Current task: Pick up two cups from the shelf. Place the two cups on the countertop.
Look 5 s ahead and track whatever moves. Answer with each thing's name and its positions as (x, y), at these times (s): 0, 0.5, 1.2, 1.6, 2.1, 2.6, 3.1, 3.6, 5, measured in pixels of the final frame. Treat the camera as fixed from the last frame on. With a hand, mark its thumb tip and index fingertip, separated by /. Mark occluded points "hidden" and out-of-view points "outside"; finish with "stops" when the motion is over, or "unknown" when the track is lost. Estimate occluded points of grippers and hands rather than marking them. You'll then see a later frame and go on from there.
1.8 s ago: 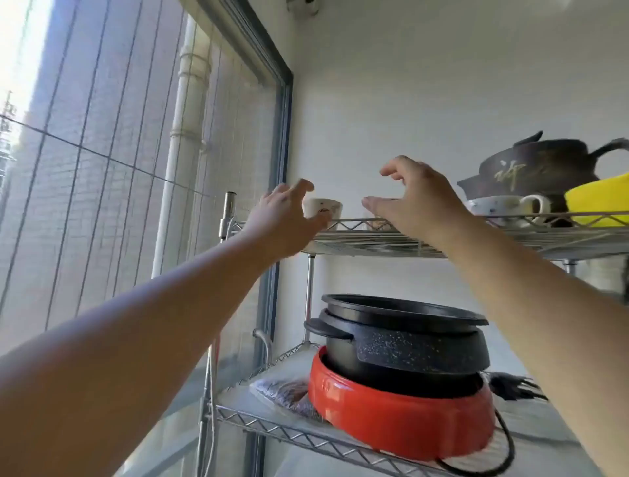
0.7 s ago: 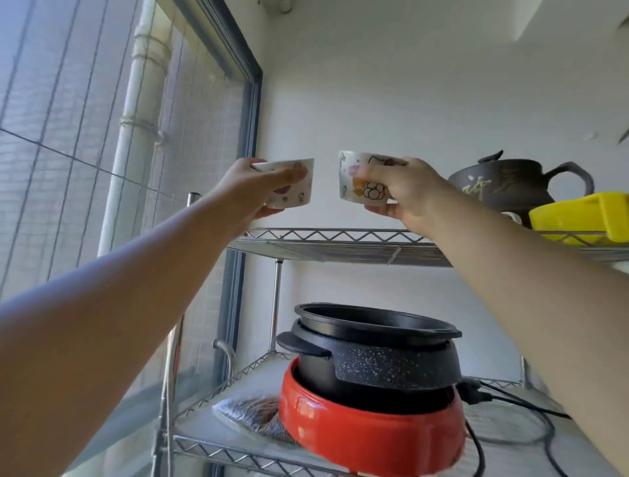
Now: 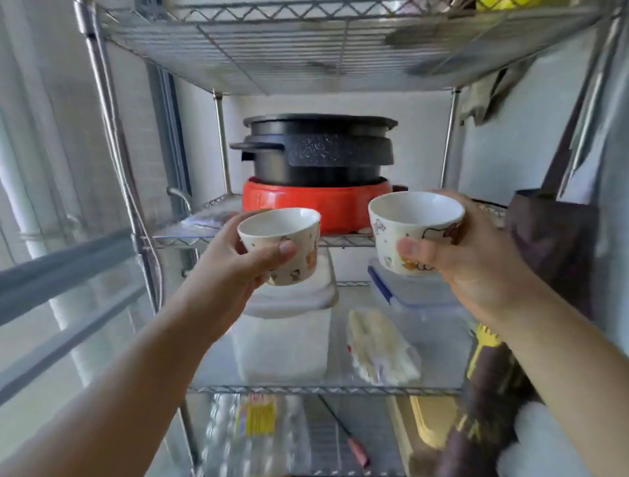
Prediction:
small white patterned cup: (281, 245) (500, 459) outside hidden hidden hidden hidden hidden hidden
white Hello Kitty handleless cup: (416, 231) outside hidden hidden hidden hidden hidden hidden hidden
left hand: (295, 256)/(288, 214) outside/(508, 425) outside unknown
right hand: (400, 254)/(402, 203) outside unknown

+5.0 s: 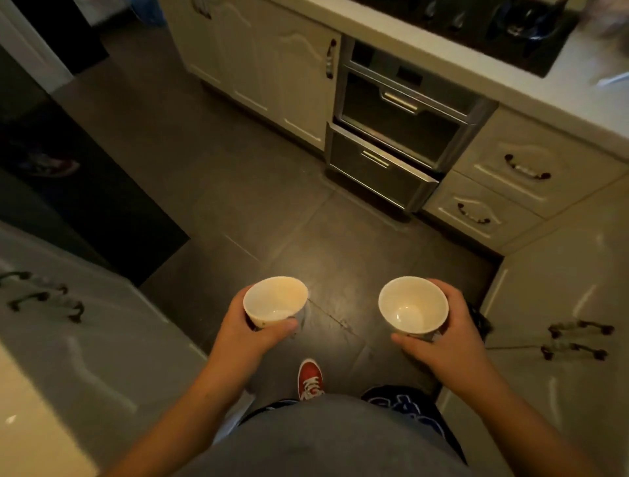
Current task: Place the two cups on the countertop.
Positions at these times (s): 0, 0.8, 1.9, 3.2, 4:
small white patterned cup: (276, 303) (269, 109) outside outside outside
white Hello Kitty handleless cup: (413, 308) (347, 85) outside outside outside
left hand: (297, 330)/(269, 286) (290, 118)/(258, 99) outside outside outside
right hand: (389, 342)/(421, 281) (343, 116)/(347, 72) (238, 3)/outside outside outside

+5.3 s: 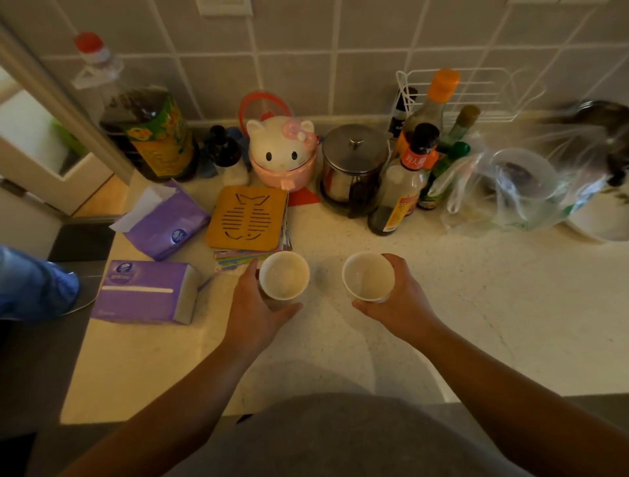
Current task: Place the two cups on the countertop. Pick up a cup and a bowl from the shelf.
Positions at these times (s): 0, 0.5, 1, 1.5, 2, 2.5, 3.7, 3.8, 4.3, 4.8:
white Hello Kitty handleless cup: (369, 276) (353, 275) (355, 272) (355, 272) (356, 273) (357, 274) hidden hidden hidden hidden
left hand: (303, 305)/(271, 262) (277, 338)/(247, 296) (278, 340)/(246, 298) (279, 339)/(247, 298) (274, 344)/(248, 300) (278, 361)/(276, 340) outside outside outside outside
right hand: (351, 303)/(377, 255) (337, 302)/(361, 251) (340, 300)/(362, 249) (340, 299)/(362, 248) (339, 297)/(368, 250) (366, 347)/(403, 315) outside outside outside outside

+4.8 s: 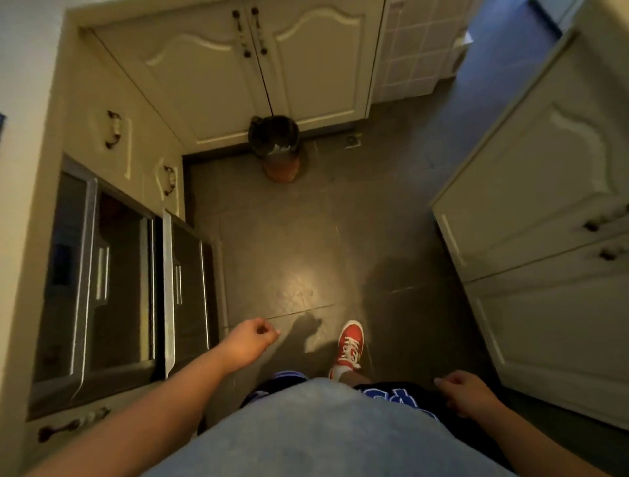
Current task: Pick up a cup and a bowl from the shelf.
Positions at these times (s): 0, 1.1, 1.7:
left hand: (279, 332)/(275, 337) (329, 104)/(325, 111) (356, 53)/(348, 57)
right hand: (435, 386)/(442, 395) (444, 183)/(447, 181) (463, 60)/(465, 66)

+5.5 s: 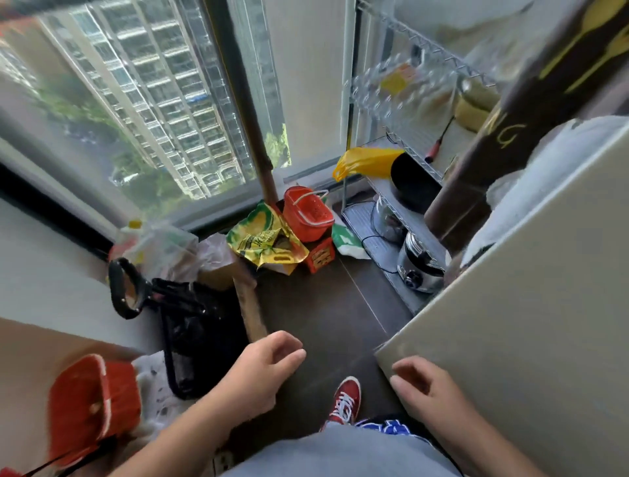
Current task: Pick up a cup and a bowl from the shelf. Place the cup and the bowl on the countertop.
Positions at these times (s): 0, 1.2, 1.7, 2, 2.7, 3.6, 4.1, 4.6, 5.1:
white cup with handle and red emblem: hidden hidden hidden hidden hidden hidden outside (420, 32) (392, 191)
yellow cartoon bowl with handle: hidden hidden hidden hidden hidden hidden outside (469, 78) (396, 303)
left hand: (303, 352)/(304, 352) outside unknown
right hand: (388, 385)/(388, 378) outside unknown

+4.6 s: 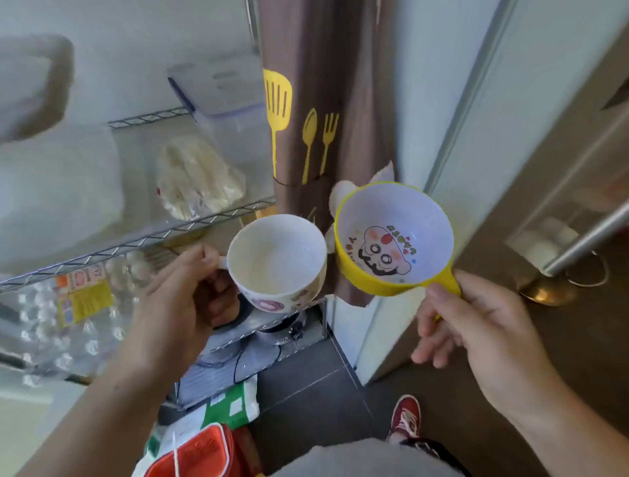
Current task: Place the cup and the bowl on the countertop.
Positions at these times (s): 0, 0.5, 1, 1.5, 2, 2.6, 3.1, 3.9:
white cup with handle and red emblem: (277, 263) (446, 346) outside outside outside outside outside outside
yellow cartoon bowl with handle: (394, 239) (556, 365) outside outside outside outside outside outside
left hand: (218, 264)/(212, 280) (388, 339)/(379, 351) (588, 354)/(597, 370) outside outside outside outside outside
right hand: (428, 286)/(424, 317) (588, 425)/(568, 446) outside outside outside outside outside outside

